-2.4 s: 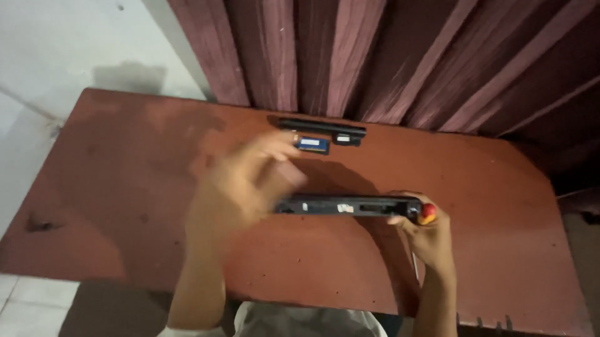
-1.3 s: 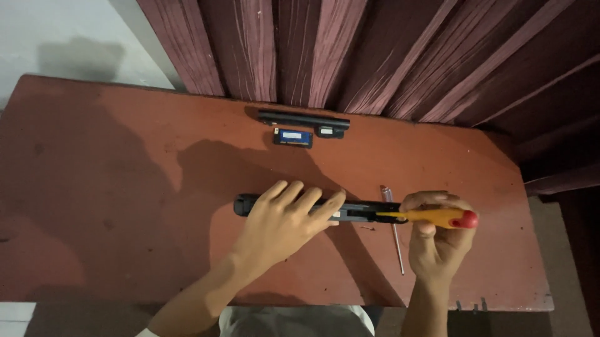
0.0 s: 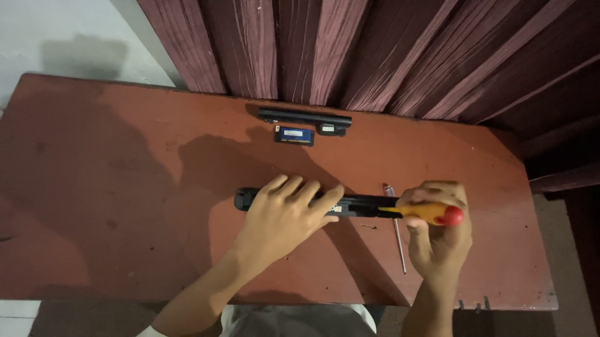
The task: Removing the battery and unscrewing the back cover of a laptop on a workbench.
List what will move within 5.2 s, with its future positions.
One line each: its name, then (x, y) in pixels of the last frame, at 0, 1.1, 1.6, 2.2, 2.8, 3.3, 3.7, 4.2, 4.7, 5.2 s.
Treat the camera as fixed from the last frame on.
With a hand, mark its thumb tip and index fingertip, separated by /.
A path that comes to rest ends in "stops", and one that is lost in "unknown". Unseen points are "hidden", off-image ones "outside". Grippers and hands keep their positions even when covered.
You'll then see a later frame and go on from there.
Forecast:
yellow screwdriver with red cap: (424, 212) (419, 200) (422, 204) (420, 200) (422, 201) (427, 205) (426, 206) (425, 205) (456, 211) (485, 241)
left hand: (337, 216)/(333, 189) (288, 216)/(277, 189) (289, 215)/(279, 188) (290, 214)/(280, 186) (290, 215)/(284, 184) (291, 213)/(286, 181) (291, 214)/(285, 183) (291, 214)/(286, 182) (306, 222)/(288, 176) (310, 219)/(286, 185)
right hand: (410, 220)/(418, 195) (450, 203)/(460, 197) (440, 210)/(465, 197) (423, 189)/(458, 191) (438, 215)/(464, 208) (444, 212)/(476, 211) (415, 201)/(463, 202) (411, 194)/(458, 197) (450, 199)/(510, 203) (513, 250)/(483, 225)

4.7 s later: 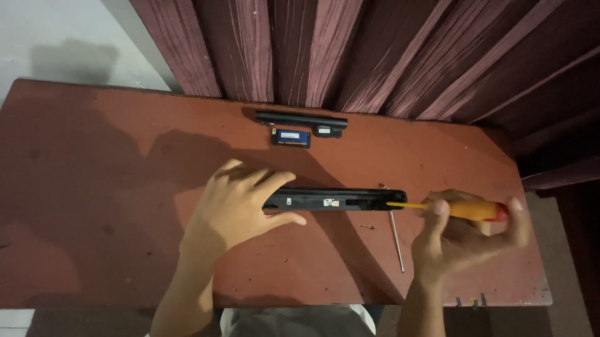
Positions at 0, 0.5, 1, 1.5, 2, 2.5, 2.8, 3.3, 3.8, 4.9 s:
yellow screwdriver with red cap: (453, 209) (481, 238) (430, 210) (425, 209) (427, 205) (430, 207) (429, 208) (425, 213) (413, 212) (430, 204)
left hand: (306, 223)/(287, 177) (310, 219)/(286, 186) (308, 214)/(283, 188) (308, 214)/(284, 187) (309, 215)/(284, 188) (304, 217)/(290, 186) (305, 217)/(290, 188) stops
right hand: (447, 197)/(504, 200) (509, 246)/(479, 222) (418, 218)/(418, 200) (412, 216)/(413, 201) (412, 207)/(414, 198) (416, 208)/(418, 198) (416, 206)/(419, 198) (402, 216)/(425, 205) (402, 204)/(449, 213) (426, 209)/(483, 195)

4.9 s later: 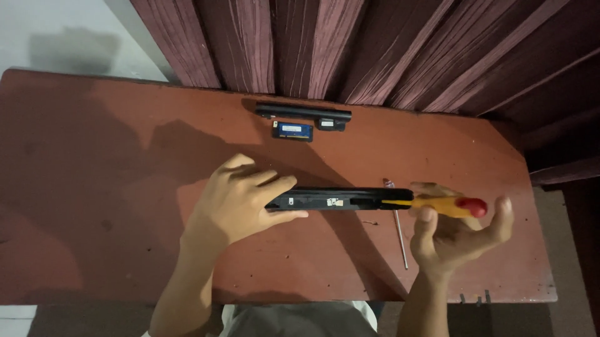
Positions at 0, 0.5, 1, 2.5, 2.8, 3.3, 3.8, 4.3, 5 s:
black laptop: (322, 198) (322, 198) (322, 193) (320, 191) (326, 195) (327, 202) (325, 203) (322, 187) (310, 197)
yellow screwdriver with red cap: (440, 205) (462, 205) (421, 201) (390, 174) (393, 184) (394, 187) (397, 188) hidden hidden
left hand: (311, 212)/(287, 185) (307, 212)/(286, 184) (313, 204)/(291, 179) (273, 154)/(276, 145) (203, 116)/(208, 120) (204, 125)/(208, 131) (205, 125)/(216, 128) (258, 185)/(242, 153) (260, 175)/(245, 176)
right hand: (435, 210)/(499, 197) (470, 206)/(525, 193) (435, 203)/(463, 192) (363, 213)/(383, 184) (373, 219)/(388, 191) (373, 222)/(389, 193) (374, 225)/(388, 195) (378, 189)/(384, 165) (365, 180)/(374, 165)

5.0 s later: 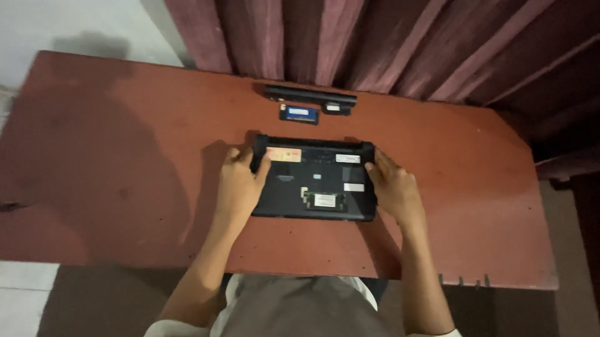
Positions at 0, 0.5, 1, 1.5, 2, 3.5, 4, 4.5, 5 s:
yellow screwdriver with red cap: hidden (433, 234) (433, 214) (396, 215) (394, 210) (400, 200) (399, 203) (406, 203) (400, 203)
left hand: (266, 153)/(252, 156) (265, 160)/(257, 155) (254, 158)/(254, 151) (247, 155)/(250, 151) (237, 191)/(244, 186) (383, 213)/(393, 199) (378, 217)/(375, 198) (336, 201)/(339, 196) (284, 192)/(286, 190)
right hand: (366, 162)/(376, 149) (452, 213)/(410, 241) (443, 213)/(444, 201) (385, 218)/(399, 204) (394, 215)/(384, 207) (400, 203)/(413, 201) (405, 206)/(410, 190) (410, 205)/(420, 196) (399, 203)/(410, 188)

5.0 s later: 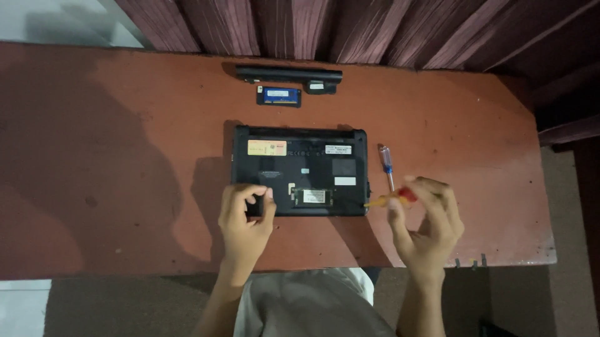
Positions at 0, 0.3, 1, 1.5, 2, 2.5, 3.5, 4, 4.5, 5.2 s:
yellow screwdriver with red cap: (392, 199) (393, 204) (395, 205) (397, 204) (399, 209) (393, 202) (410, 203) (428, 201) (403, 202) (380, 207)
left hand: (264, 192)/(265, 191) (264, 190)/(261, 192) (263, 190)/(259, 192) (266, 191)/(263, 193) (336, 220)/(337, 202) (356, 208)/(361, 207) (345, 222)/(347, 207) (361, 217)/(364, 200) (263, 176)/(267, 170) (174, 99)/(188, 94)
right hand: (391, 199)/(403, 183) (389, 200)/(413, 193) (415, 216)/(414, 197) (384, 199)/(399, 192) (402, 216)/(402, 198) (370, 202)/(388, 189) (408, 197)/(415, 186) (444, 196)/(448, 187) (416, 200)/(416, 192) (390, 202)/(387, 198)

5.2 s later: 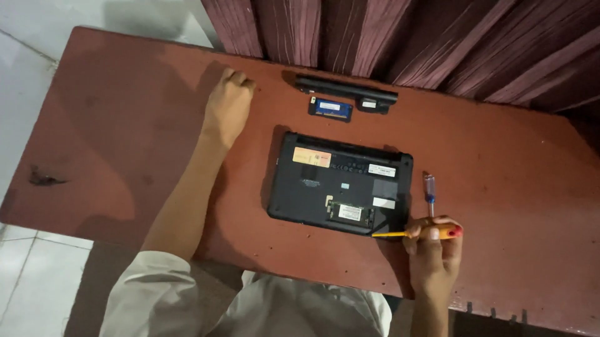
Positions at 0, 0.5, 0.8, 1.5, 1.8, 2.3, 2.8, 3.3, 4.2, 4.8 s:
yellow screwdriver with red cap: (422, 233) (419, 233) (420, 232) (439, 228) (375, 224) (297, 194) (259, 186) (270, 199) (259, 206) (258, 209)
left hand: (235, 96)/(248, 93) (241, 98)/(253, 90) (238, 97)/(248, 75) (278, 140)/(281, 129) (281, 170)/(284, 125) (268, 180)/(282, 127) (270, 176)/(284, 128) (253, 193)/(266, 188) (259, 212)/(253, 199) (268, 221)/(256, 209)
right hand: (434, 231)/(430, 225) (430, 230)/(426, 224) (435, 230)/(427, 221) (436, 214)/(439, 200) (377, 225)/(377, 212) (287, 197)/(294, 177) (256, 206)/(248, 166) (282, 205)/(273, 193) (255, 225)/(247, 199) (255, 220)/(251, 199)

